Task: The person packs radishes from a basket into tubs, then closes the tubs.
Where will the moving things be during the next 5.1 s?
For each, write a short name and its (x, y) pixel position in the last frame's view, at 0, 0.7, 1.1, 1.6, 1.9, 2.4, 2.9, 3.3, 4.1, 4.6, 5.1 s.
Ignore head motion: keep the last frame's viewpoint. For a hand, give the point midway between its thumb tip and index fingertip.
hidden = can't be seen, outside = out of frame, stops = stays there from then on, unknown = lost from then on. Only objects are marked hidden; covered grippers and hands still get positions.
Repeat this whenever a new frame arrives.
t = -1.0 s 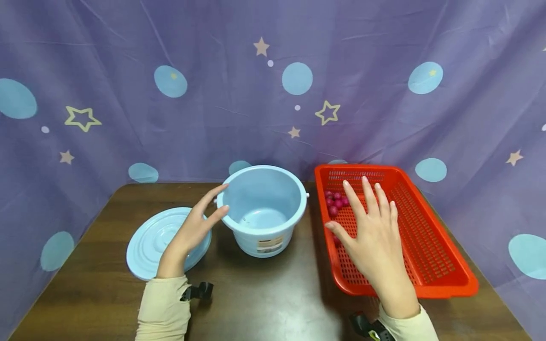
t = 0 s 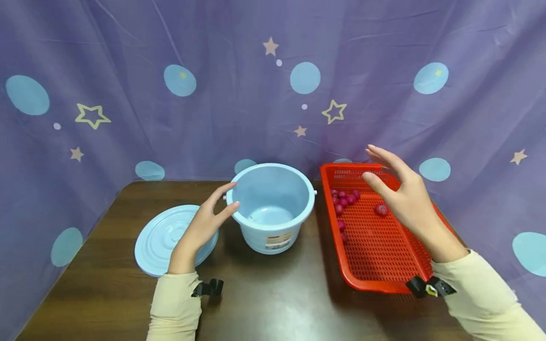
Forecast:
red radish: (381, 209) (381, 209) (381, 209) (378, 207) (381, 200) (375, 185) (367, 175) (348, 177) (295, 183) (284, 194) hidden
right hand: (359, 162) (359, 179) (366, 199) (370, 210) (372, 202) (367, 187) (360, 177) (339, 179) (285, 186) (274, 198) (297, 181)

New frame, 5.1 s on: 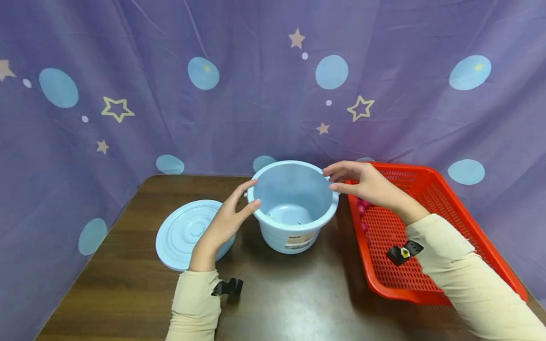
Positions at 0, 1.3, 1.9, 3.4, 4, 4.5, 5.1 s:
red radish: (364, 227) hidden (364, 223) (347, 184) (321, 191) (315, 202) hidden
right hand: (321, 180) (353, 226) (354, 225) (338, 185) (312, 194) (310, 196) (350, 197)

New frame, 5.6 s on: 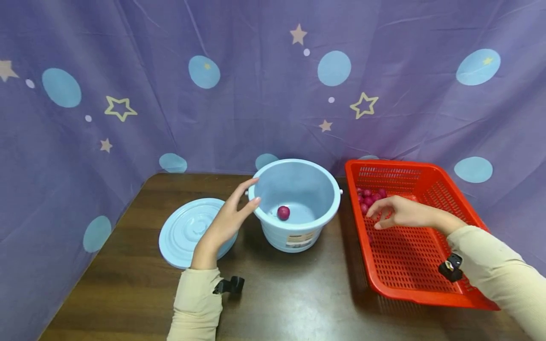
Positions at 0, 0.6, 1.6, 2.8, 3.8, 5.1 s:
red radish: hidden (371, 239) (378, 208) (335, 188) (289, 205) (289, 205)
right hand: (364, 223) (361, 242) (371, 211) (326, 191) (328, 187) (377, 184)

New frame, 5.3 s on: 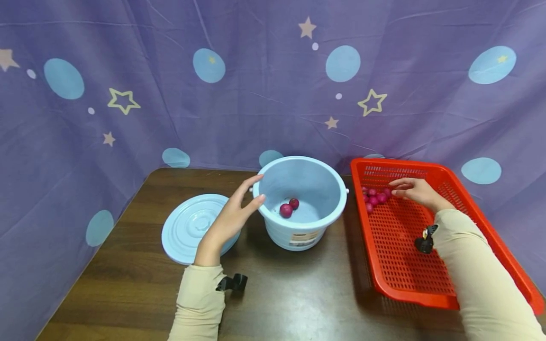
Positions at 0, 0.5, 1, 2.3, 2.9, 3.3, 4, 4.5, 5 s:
red radish: (387, 193) (387, 193) (389, 194) (377, 182) (356, 176) (339, 181) (318, 194) (304, 203) (304, 203)
right hand: (384, 188) (379, 192) (382, 194) (369, 184) (349, 177) (333, 183) (321, 194) (342, 185) (366, 184)

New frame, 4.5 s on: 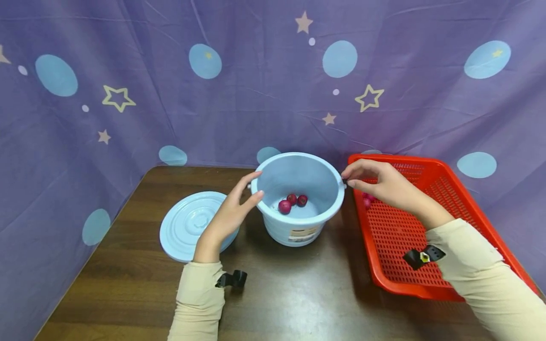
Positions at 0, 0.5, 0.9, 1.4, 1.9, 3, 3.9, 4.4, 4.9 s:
red radish: (379, 194) (379, 194) (379, 194) (379, 194) (379, 194) (387, 185) (370, 169) (343, 172) (326, 181)
right hand: (339, 182) (364, 180) (374, 184) (373, 186) (370, 195) (376, 187) (361, 169) (333, 173) (317, 185)

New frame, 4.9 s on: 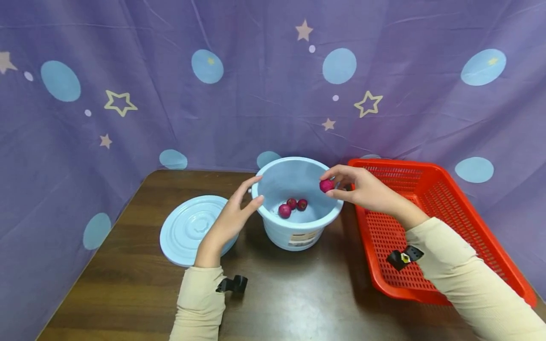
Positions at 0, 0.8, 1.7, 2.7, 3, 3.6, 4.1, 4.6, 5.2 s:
red radish: (367, 207) (367, 207) (367, 207) (367, 207) (368, 207) (368, 202) (368, 194) (367, 189) (364, 180)
right hand: (318, 189) (333, 181) (363, 201) (358, 208) (359, 209) (361, 204) (363, 196) (362, 189) (359, 181)

